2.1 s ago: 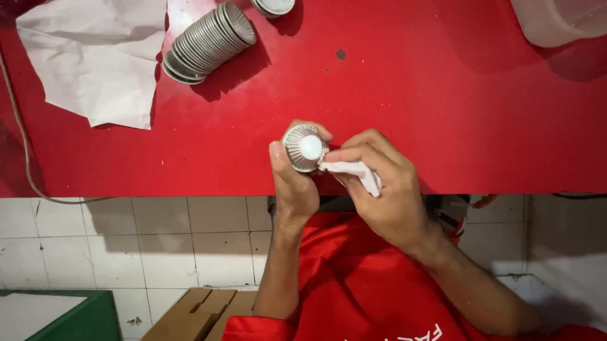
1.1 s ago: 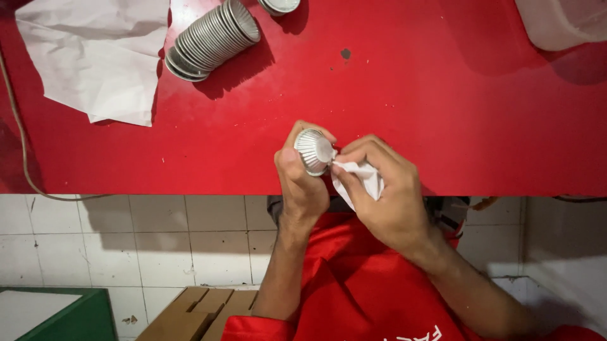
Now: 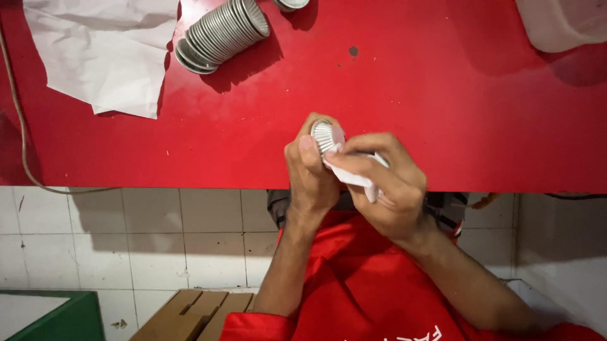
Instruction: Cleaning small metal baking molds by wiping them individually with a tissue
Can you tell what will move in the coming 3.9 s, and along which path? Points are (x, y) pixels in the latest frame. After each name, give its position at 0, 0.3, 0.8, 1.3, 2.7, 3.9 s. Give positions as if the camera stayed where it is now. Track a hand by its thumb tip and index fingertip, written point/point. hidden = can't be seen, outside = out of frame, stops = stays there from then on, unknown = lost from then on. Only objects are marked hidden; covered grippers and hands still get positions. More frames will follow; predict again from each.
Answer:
small fluted metal baking mold: (327, 138) (326, 148) (323, 148) (325, 147) (320, 144) (342, 124)
small folded white tissue: (353, 174) (368, 144) (366, 163) (368, 168) (363, 171) (385, 150)
left hand: (307, 136)/(340, 141) (309, 137)/(340, 145) (303, 138)/(343, 138) (303, 138)/(341, 144) (297, 134)/(348, 145) (325, 110)/(364, 127)
right hand: (339, 162)/(331, 156) (331, 135)/(329, 122) (337, 148)/(338, 143) (339, 153)/(341, 147) (334, 155)/(332, 152) (352, 137)/(352, 131)

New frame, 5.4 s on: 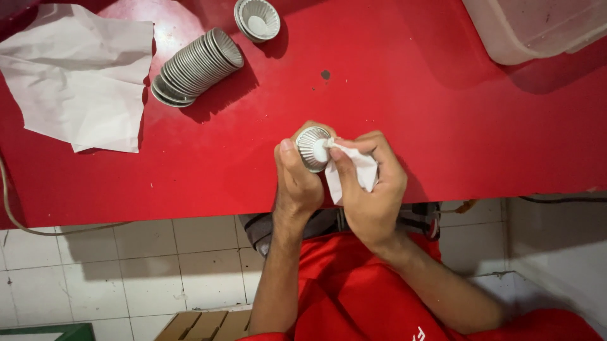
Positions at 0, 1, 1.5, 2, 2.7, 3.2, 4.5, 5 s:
small fluted metal baking mold: (315, 148) (321, 150) (314, 150) (313, 148) (314, 149) (324, 152) (322, 151) (324, 156)
small folded white tissue: (355, 170) (362, 143) (349, 188) (343, 184) (354, 155) (364, 144) (362, 160) (358, 150)
left hand: (292, 135)/(335, 148) (301, 132)/(335, 160) (291, 137)/(338, 154) (288, 133)/(327, 159) (295, 134)/(327, 160) (307, 138)/(332, 163) (310, 148)/(326, 154) (306, 140)/(343, 163)
right hand: (333, 148)/(341, 150) (324, 132)/(320, 127) (347, 175)/(326, 171) (320, 169)/(313, 173) (324, 148)/(312, 135) (329, 140)/(324, 133) (332, 153)/(333, 142) (335, 142)/(320, 138)

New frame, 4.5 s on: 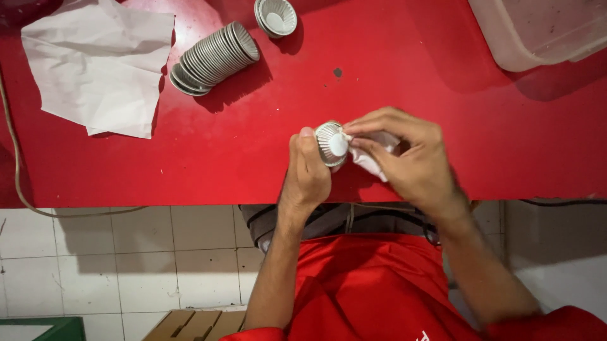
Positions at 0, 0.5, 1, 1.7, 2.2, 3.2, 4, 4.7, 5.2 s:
small fluted metal baking mold: (331, 144) (333, 148) (332, 147) (335, 150) (334, 149) (328, 139) (317, 138) (327, 133) (325, 134)
small folded white tissue: (372, 152) (369, 141) (381, 158) (377, 155) (367, 129) (354, 181) (358, 176) (365, 152) (360, 157)
left hand: (320, 139)/(335, 147) (317, 131)/(351, 157) (311, 129)/(348, 154) (315, 130)/(344, 161) (318, 127)/(340, 160) (314, 131)/(339, 152) (304, 125)/(337, 144) (313, 128)/(330, 137) (332, 133)/(325, 123)
right hand: (342, 143)/(344, 133) (346, 132)/(332, 127) (357, 151)/(356, 140) (350, 144)/(346, 133) (344, 138)/(324, 133) (330, 165)/(325, 164) (327, 158)/(328, 158) (335, 132)/(337, 128) (328, 138)/(330, 134)

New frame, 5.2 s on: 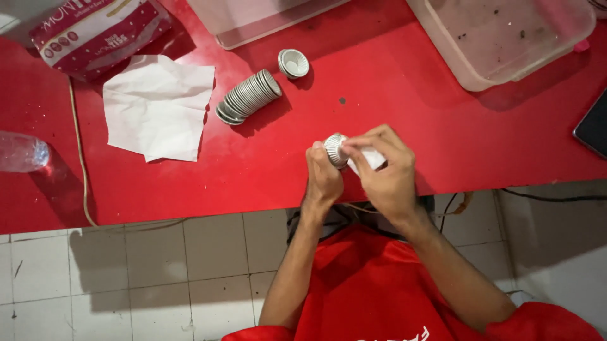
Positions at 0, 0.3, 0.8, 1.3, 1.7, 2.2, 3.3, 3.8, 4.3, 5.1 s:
small folded white tissue: (369, 159) (369, 163) (372, 168) (368, 146) (360, 172) (362, 155) (374, 141) (371, 157) (371, 169) (366, 177)
left hand: (341, 149)/(334, 142) (323, 136)/(345, 154) (314, 139)/(346, 160) (329, 147)/(342, 151) (319, 138)/(336, 147) (310, 141)/(336, 153) (324, 147)/(349, 168) (325, 140)/(351, 152) (321, 138)/(350, 145) (319, 142)/(346, 156)
right hand: (343, 147)/(345, 144) (345, 149)/(347, 146) (346, 157)/(349, 154) (342, 140)/(338, 134) (334, 161)/(330, 155) (335, 146)/(335, 142) (346, 137)/(342, 135) (351, 146)/(349, 140) (345, 159)/(344, 154) (341, 165)/(337, 162)

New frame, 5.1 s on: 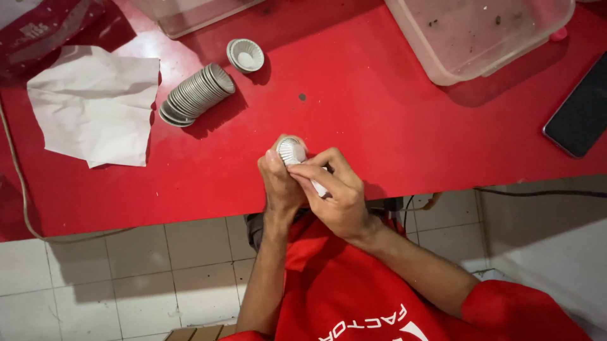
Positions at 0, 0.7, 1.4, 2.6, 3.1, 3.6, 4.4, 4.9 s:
small fluted metal baking mold: (291, 152) (284, 152) (284, 152) (323, 144) (319, 156) (323, 154) (329, 193) (322, 185)
small folded white tissue: (320, 186) (323, 178) (322, 174) (354, 152) (351, 161) (354, 160) (362, 196) (370, 199)
left hand: (271, 147)/(305, 158) (269, 148)/(304, 159) (267, 144)/(303, 149) outside/(399, 322) unknown
right hand: (294, 172)/(288, 170) (299, 166)/(296, 165) (298, 160)/(301, 155) (323, 160)/(325, 132) (316, 170)/(318, 140) (317, 171)/(320, 141) (334, 201)/(330, 177) (339, 192)/(337, 178)

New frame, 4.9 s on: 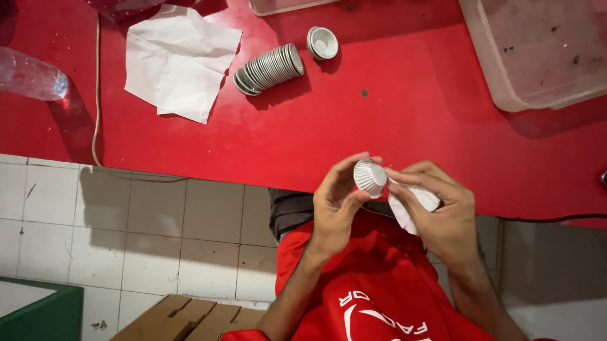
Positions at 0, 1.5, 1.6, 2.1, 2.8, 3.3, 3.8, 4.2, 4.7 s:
small fluted metal baking mold: (370, 177) (380, 163) (380, 163) (383, 180) (360, 186) (362, 201) (377, 202) (374, 194) (374, 209)
small folded white tissue: (414, 200) (415, 164) (411, 162) (404, 180) (383, 185) (385, 203) (402, 210) (399, 193) (402, 222)
left hand: (367, 190)/(363, 154) (383, 174)/(375, 145) (383, 174)/(375, 144) (383, 189)/(376, 156) (363, 196)/(354, 158) (364, 215)/(355, 175) (381, 218)/(374, 176) (377, 208)/(369, 167) (379, 222)/(371, 180)
right hand: (385, 187)/(386, 173) (395, 158)/(391, 143) (392, 156)/(388, 143) (384, 173)/(384, 162) (361, 175)/(360, 163) (363, 189)/(360, 178) (380, 192)/(379, 181) (379, 175)/(375, 165) (376, 206)/(378, 195)

